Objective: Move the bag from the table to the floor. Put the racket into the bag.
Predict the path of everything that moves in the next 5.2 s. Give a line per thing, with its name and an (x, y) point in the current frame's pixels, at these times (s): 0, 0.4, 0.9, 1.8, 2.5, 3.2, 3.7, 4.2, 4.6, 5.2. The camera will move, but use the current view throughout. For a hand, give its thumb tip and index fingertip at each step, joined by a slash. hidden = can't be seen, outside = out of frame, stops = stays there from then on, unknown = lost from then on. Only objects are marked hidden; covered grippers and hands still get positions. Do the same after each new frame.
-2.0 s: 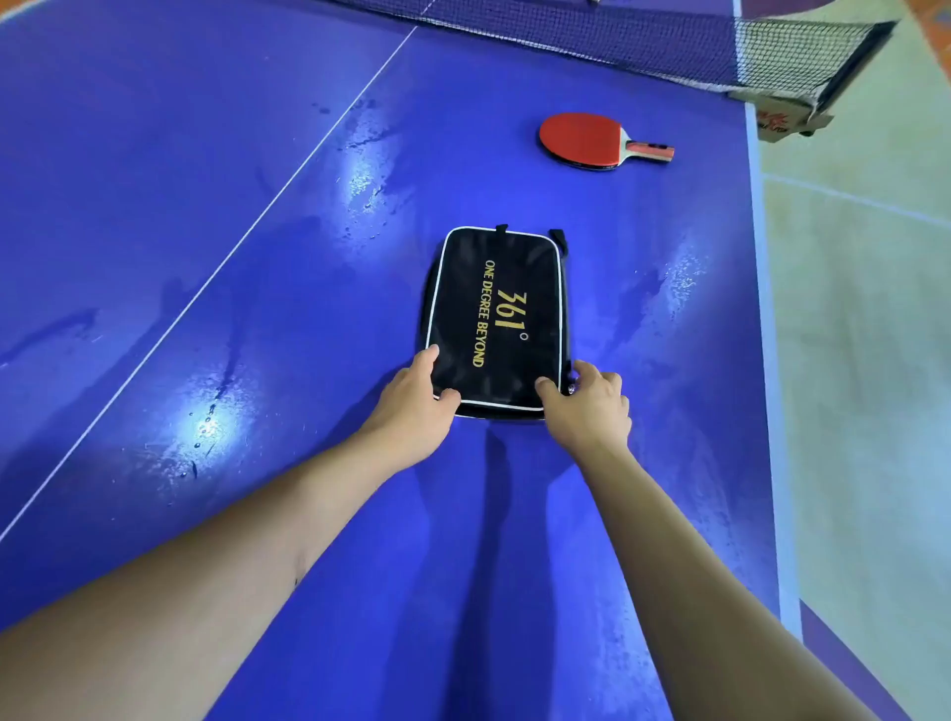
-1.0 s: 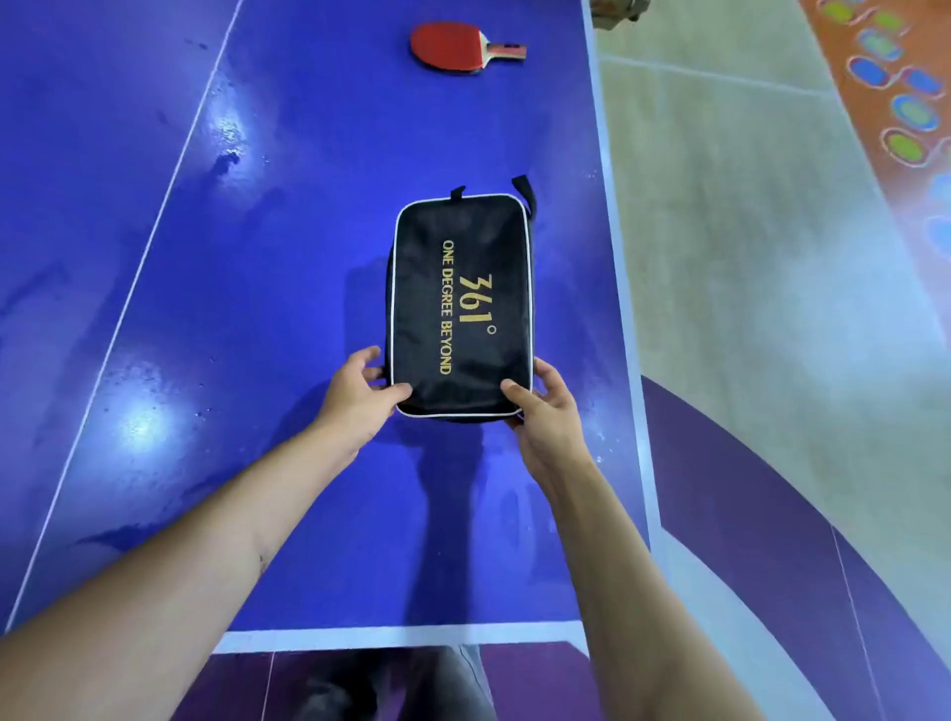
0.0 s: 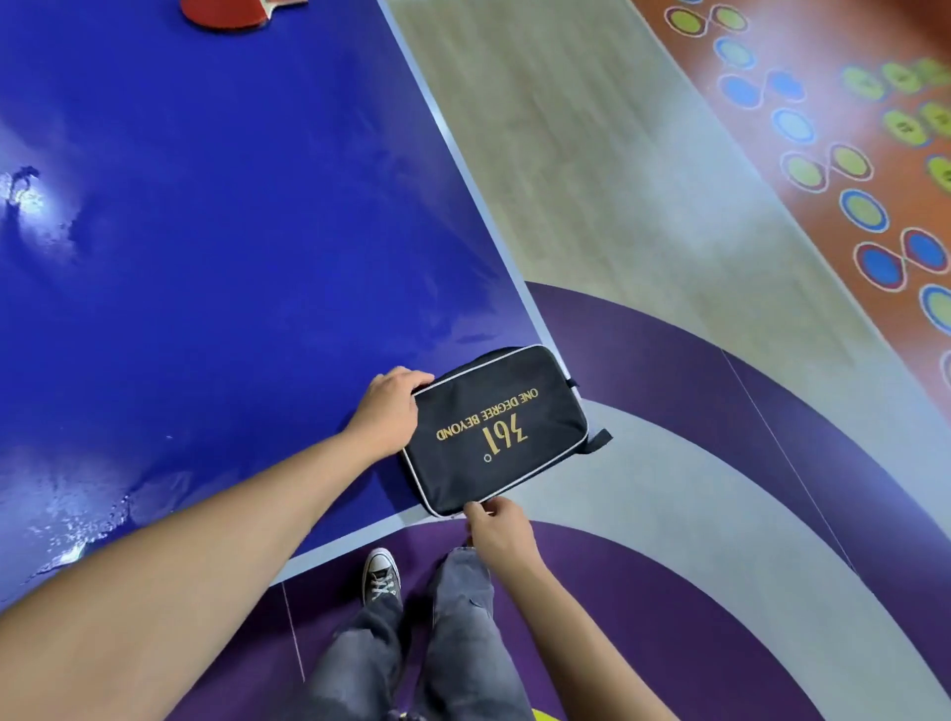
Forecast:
left hand: (403, 395)/(426, 374) (439, 447)/(451, 403) (469, 461)/(475, 431) (699, 353)/(685, 331) (630, 180)/(620, 164) (560, 20)/(548, 12) outside outside outside outside
right hand: (468, 505)/(467, 526) (509, 471)/(517, 447) (538, 464)/(546, 422) (739, 327)/(727, 285) (665, 156)/(648, 124) outside outside outside outside outside

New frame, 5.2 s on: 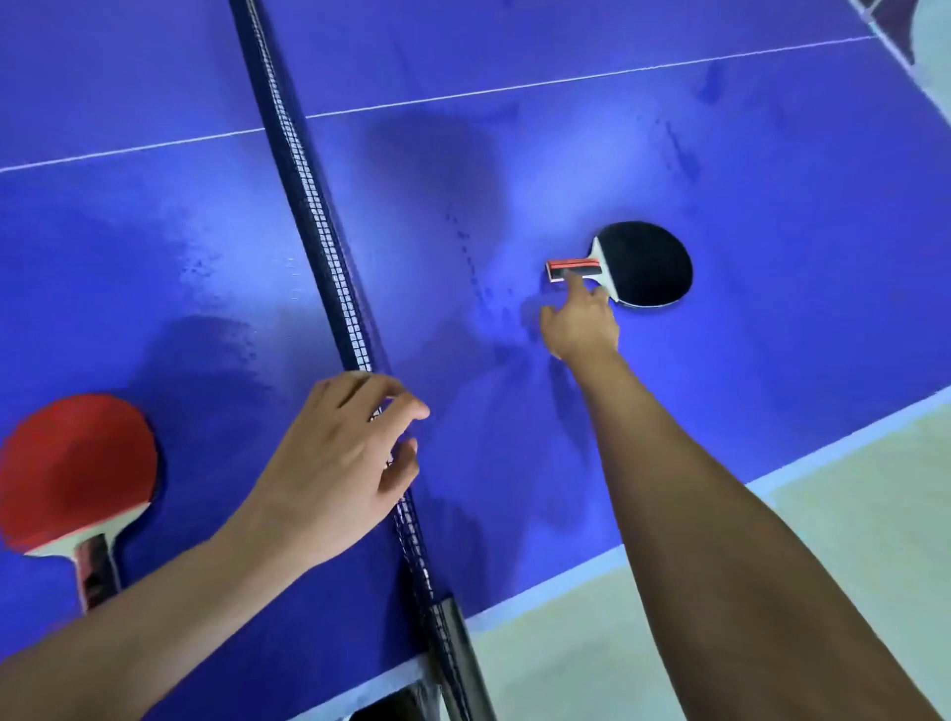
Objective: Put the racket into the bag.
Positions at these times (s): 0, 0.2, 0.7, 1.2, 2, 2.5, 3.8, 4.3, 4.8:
red table tennis racket: (79, 483) (79, 483) (79, 483) (79, 483) (78, 482) (72, 471) outside hidden outside
black table tennis racket: (636, 265) (639, 264) (622, 331) (589, 351) (237, 412) (193, 425) outside outside outside
left hand: (397, 446)/(412, 420) (398, 446)/(410, 427) (418, 486)/(421, 464) (365, 564)/(370, 536) (116, 616)/(72, 580) (67, 574)/(50, 588) unknown
right hand: (552, 311)/(567, 276) (553, 277)/(566, 256) (596, 407)/(625, 399) (573, 424)/(589, 440) (228, 533)/(260, 528) (163, 555)/(206, 543) outside outside outside

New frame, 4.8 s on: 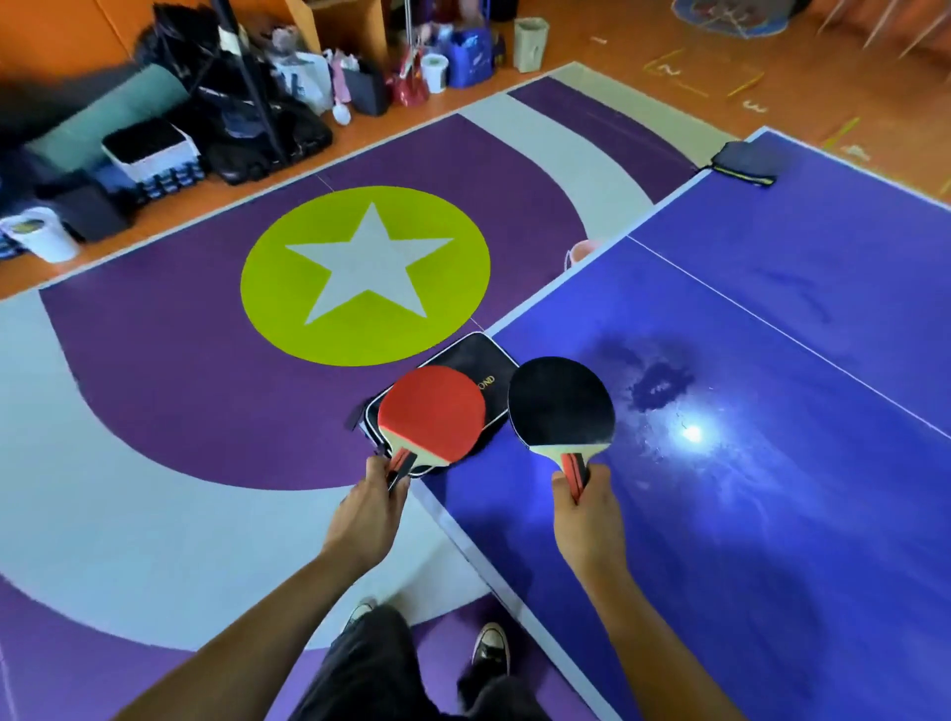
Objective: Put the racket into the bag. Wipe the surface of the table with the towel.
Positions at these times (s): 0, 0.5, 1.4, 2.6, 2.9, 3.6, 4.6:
red table tennis racket: (429, 419) (430, 373) hidden hidden hidden hidden hidden
black table tennis racket: (562, 410) (532, 433) (459, 399) (470, 385) stops
left hand: (404, 475)/(388, 483) (407, 422)/(395, 417) (320, 428)/(341, 415) (368, 187)/(380, 183) (428, 156)/(438, 148) (554, 78)/(562, 76) (704, 77)/(710, 83)
right hand: (561, 474)/(576, 485) (491, 470)/(495, 490) (398, 438)/(431, 442) (408, 201)/(432, 192) (469, 168)/(493, 160) (585, 102)/(606, 98) (720, 110)/(734, 116)

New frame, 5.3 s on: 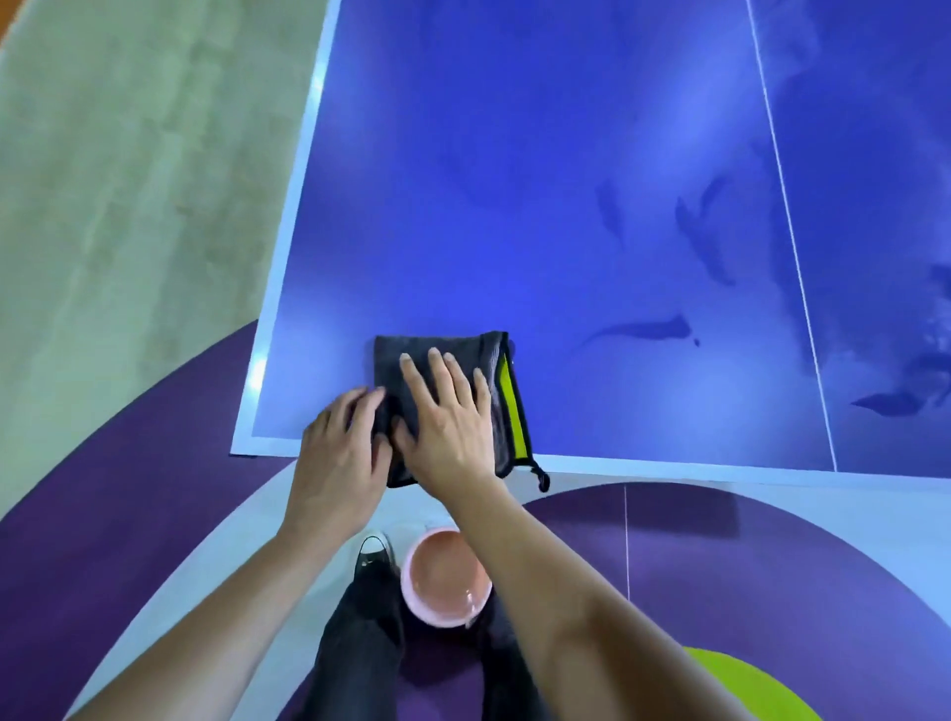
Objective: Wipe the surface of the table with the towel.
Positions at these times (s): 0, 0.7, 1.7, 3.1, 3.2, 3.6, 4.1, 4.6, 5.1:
grey and yellow-green towel: (449, 404) (574, 413) (593, 417) (640, 427) (691, 438) (802, 441) (687, 400) (469, 418) (316, 395)
left hand: (376, 439)/(377, 398) (468, 413)/(474, 373) (522, 309)/(545, 289) (610, 301)/(644, 299) (615, 300)/(647, 298) (614, 299)/(648, 297) (611, 296)/(643, 297) (530, 294)/(562, 294) (358, 256)/(402, 260)
right hand: (402, 413)/(413, 356) (539, 393)/(572, 358) (575, 379)/(617, 355) (640, 375)/(693, 383) (691, 382)/(741, 393) (796, 385)/(844, 397) (680, 345)/(728, 351) (471, 357)/(520, 374) (315, 332)/(363, 352)

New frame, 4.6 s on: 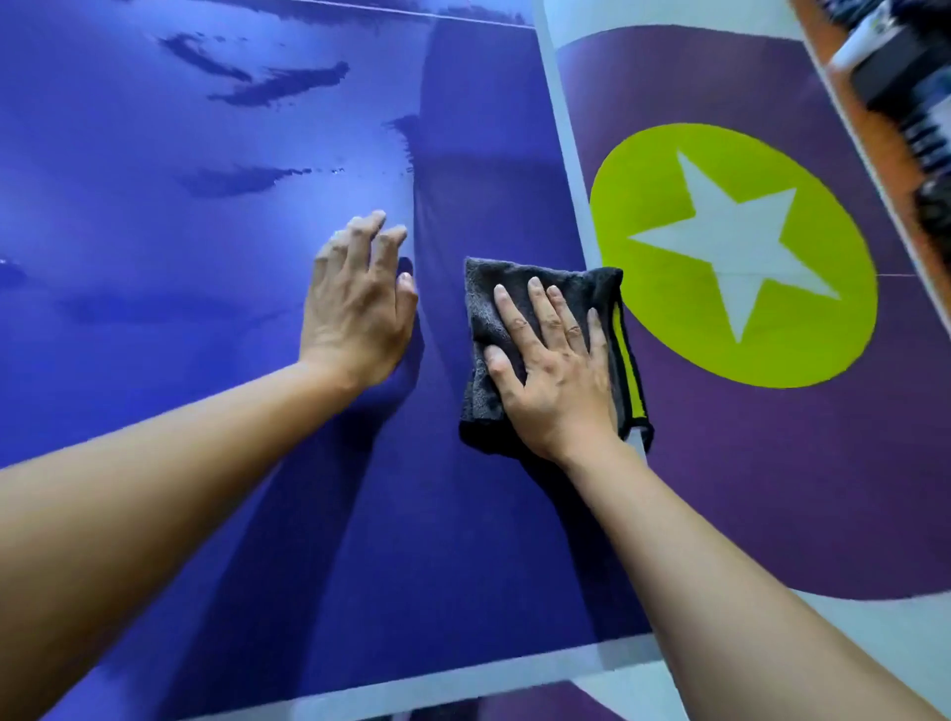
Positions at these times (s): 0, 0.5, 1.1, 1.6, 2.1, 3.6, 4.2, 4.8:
grey and yellow-green towel: (550, 357) (575, 583) (538, 571) (420, 238) (421, 46) (276, 517) (460, 602) (224, 386)
left hand: (400, 278)/(392, 240) (364, 543)/(357, 469) (294, 468)/(298, 421) (239, 171)/(242, 138) (222, 114)/(232, 99) (120, 512)/(134, 428) (94, 621)/(122, 536) (32, 328)/(49, 287)
right hand: (495, 350)/(505, 291) (504, 580)/(522, 495) (456, 563)/(481, 476) (359, 227)/(380, 174) (374, 28)/outside (181, 523)/(198, 436) (396, 586)/(426, 503) (139, 381)/(161, 308)

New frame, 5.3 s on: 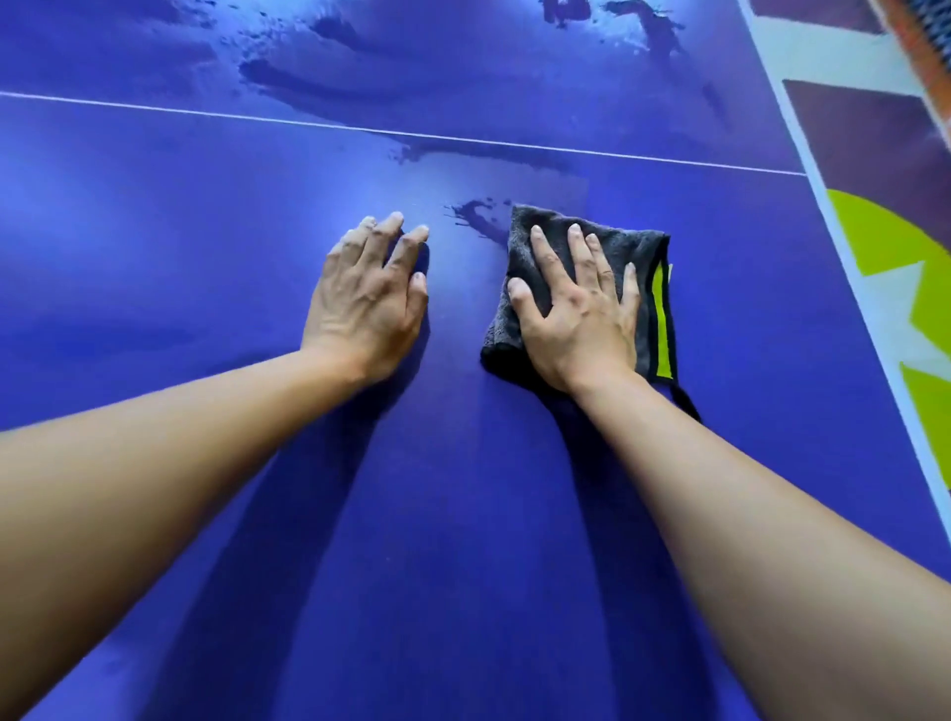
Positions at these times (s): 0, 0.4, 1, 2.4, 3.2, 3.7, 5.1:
grey and yellow-green towel: (582, 297) (574, 205) (509, 300) outside (429, 305) (453, 166) outside
left hand: (412, 275)/(412, 232) (416, 272)/(412, 236) (406, 259)/(399, 213) outside (259, 345)/(269, 305) (259, 333)/(271, 290) outside
right hand: (520, 282)/(541, 231) (521, 186)/(538, 146) (447, 296)/(444, 239) outside (364, 292)/(379, 238) (397, 149)/(411, 111) outside

